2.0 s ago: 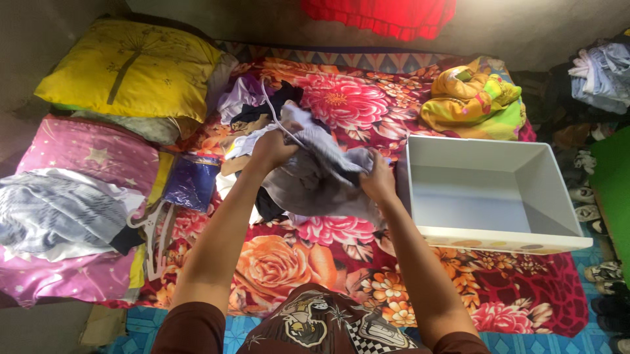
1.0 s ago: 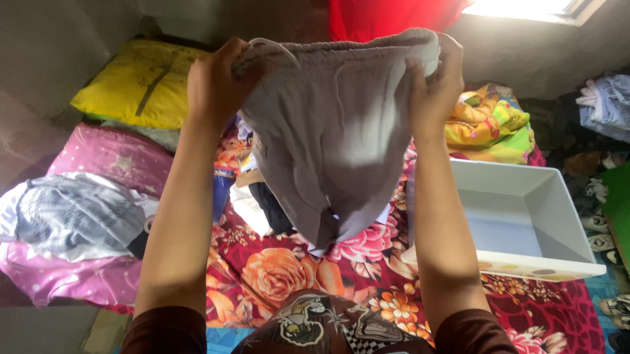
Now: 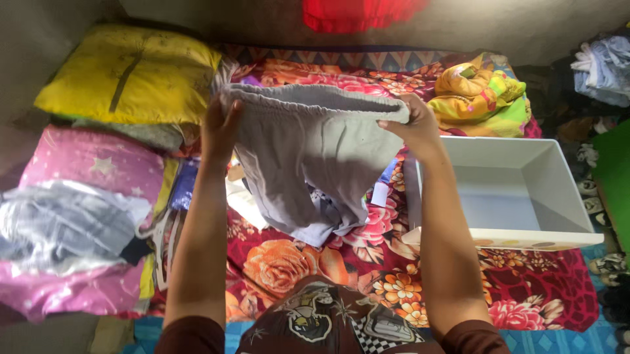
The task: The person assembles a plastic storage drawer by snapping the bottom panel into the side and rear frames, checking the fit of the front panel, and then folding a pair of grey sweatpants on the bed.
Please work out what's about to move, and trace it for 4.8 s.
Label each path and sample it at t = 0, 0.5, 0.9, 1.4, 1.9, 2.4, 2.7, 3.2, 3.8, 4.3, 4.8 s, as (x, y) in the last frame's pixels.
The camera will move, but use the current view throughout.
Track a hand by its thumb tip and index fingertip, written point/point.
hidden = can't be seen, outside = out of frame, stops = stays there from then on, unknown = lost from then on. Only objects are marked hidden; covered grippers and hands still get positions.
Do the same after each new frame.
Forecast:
grey sweatpants: (315, 155) (319, 144) (333, 153) (367, 116) (364, 134) (391, 128) (358, 102) (344, 150) (299, 173) (283, 173) (324, 150)
left hand: (244, 104)/(235, 98) (258, 88)/(257, 94) (306, 106)/(332, 103) (324, 179)/(323, 160) (328, 166)/(331, 162) (310, 164)/(312, 162) (271, 124)/(260, 113) (262, 103)/(265, 99) (224, 118)/(236, 118) (228, 110)/(239, 111) (243, 109)/(242, 122)
right hand: (382, 124)/(390, 106) (372, 86)/(395, 79) (353, 105)/(370, 85) (422, 79)/(426, 39) (413, 100)/(414, 62) (467, 83)/(460, 58) (492, 69)/(494, 39) (377, 116)/(368, 95) (359, 157)/(345, 160) (338, 187)/(331, 188) (386, 94)/(386, 98)

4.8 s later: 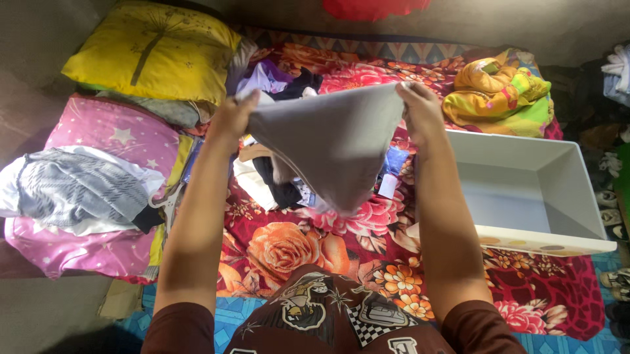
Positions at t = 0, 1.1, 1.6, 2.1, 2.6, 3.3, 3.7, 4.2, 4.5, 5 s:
grey sweatpants: (330, 138) (329, 136) (328, 126) (325, 129) (322, 149) (309, 121) (312, 117) (311, 140) (307, 133) (306, 132)
left hand: (251, 90)/(250, 104) (265, 84)/(264, 74) (274, 100)/(268, 61) (267, 91)/(296, 97) (308, 99)/(339, 97) (274, 75)/(306, 72) (258, 67)/(290, 61) (271, 68)/(304, 68) (264, 74)/(297, 72) (273, 82)/(299, 90)
right hand: (398, 83)/(398, 88) (376, 96)/(388, 74) (392, 101)/(409, 51) (365, 97)/(379, 55) (353, 86)/(356, 49) (360, 104)/(368, 108) (374, 93)/(382, 99) (346, 140)/(328, 133) (319, 161)/(324, 144) (358, 96)/(353, 105)

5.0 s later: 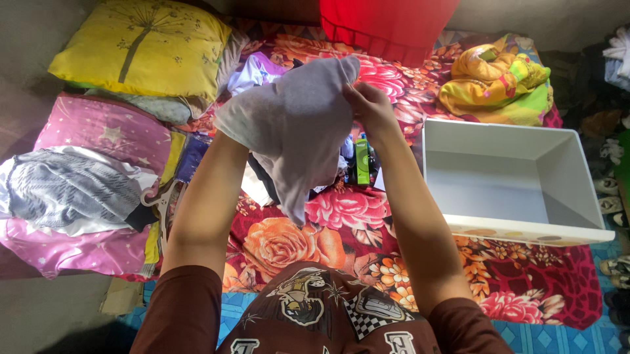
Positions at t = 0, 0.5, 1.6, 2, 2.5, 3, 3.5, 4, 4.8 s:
grey sweatpants: (295, 126) (295, 136) (318, 87) (325, 99) (324, 105) (321, 117) (326, 142) (327, 203) (339, 150)
left hand: (261, 76)/(288, 84) (281, 78)/(304, 94) (268, 37)/(265, 32) (280, 55)/(269, 48) (282, 65)/(265, 57) (283, 72)/(258, 66) (278, 129)/(273, 104) (295, 170)/(293, 164) (306, 128)/(306, 116)
right hand: (346, 88)/(342, 97) (339, 101)/(329, 103) (378, 46)/(378, 52) (375, 53)/(375, 51) (382, 71)/(396, 82) (383, 78)/(394, 79) (390, 114)/(427, 80) (361, 157)/(366, 149) (389, 128)/(390, 119)

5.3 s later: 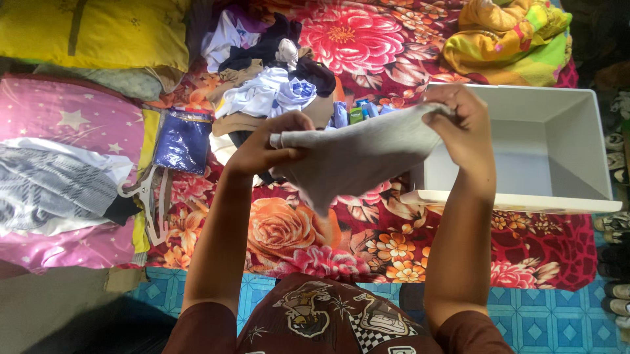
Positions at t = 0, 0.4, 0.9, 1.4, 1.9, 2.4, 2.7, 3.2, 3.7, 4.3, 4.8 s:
grey sweatpants: (352, 155) (325, 178) (314, 201) (304, 219) (331, 221) (335, 214) (333, 217) (331, 216) (326, 210) (325, 201) (283, 198)
left hand: (298, 158)/(304, 135) (271, 163)/(268, 152) (267, 201)/(252, 197) (247, 233)/(242, 228) (277, 239)/(271, 232) (283, 200)/(273, 193) (298, 205)/(302, 194) (304, 200)/(297, 187) (353, 199)/(357, 200) (287, 195)/(295, 198) (179, 198)/(184, 205)
right hand: (425, 115)/(427, 97) (337, 108)/(346, 86) (351, 214)/(385, 211) (348, 225)/(372, 224) (385, 213)/(401, 200) (394, 202)/(405, 197) (389, 200)/(403, 200) (391, 204)/(398, 204) (359, 205)/(355, 196) (305, 200)/(303, 199) (211, 223)/(212, 210)

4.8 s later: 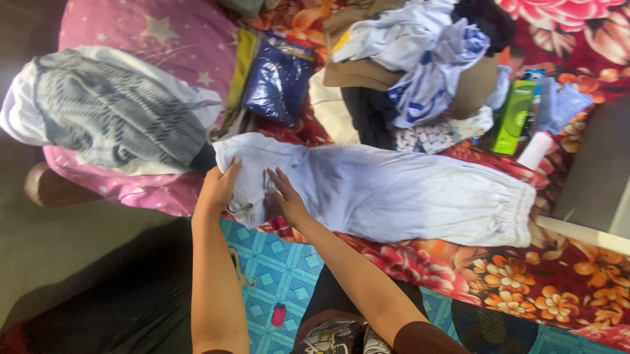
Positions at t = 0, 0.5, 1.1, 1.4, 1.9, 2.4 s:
grey sweatpants: (374, 192) (411, 200) (419, 213) (423, 212) (425, 216) (427, 216)
left hand: (237, 160)/(239, 164) (296, 180)/(294, 192) (315, 225)/(321, 213) (315, 223)/(315, 214) (311, 210)/(308, 209) (312, 228)/(307, 217)
right hand: (270, 193)/(271, 171) (313, 181)/(303, 178) (361, 203)/(362, 192) (394, 193)/(385, 197) (391, 214)/(398, 206) (366, 199)/(375, 193)

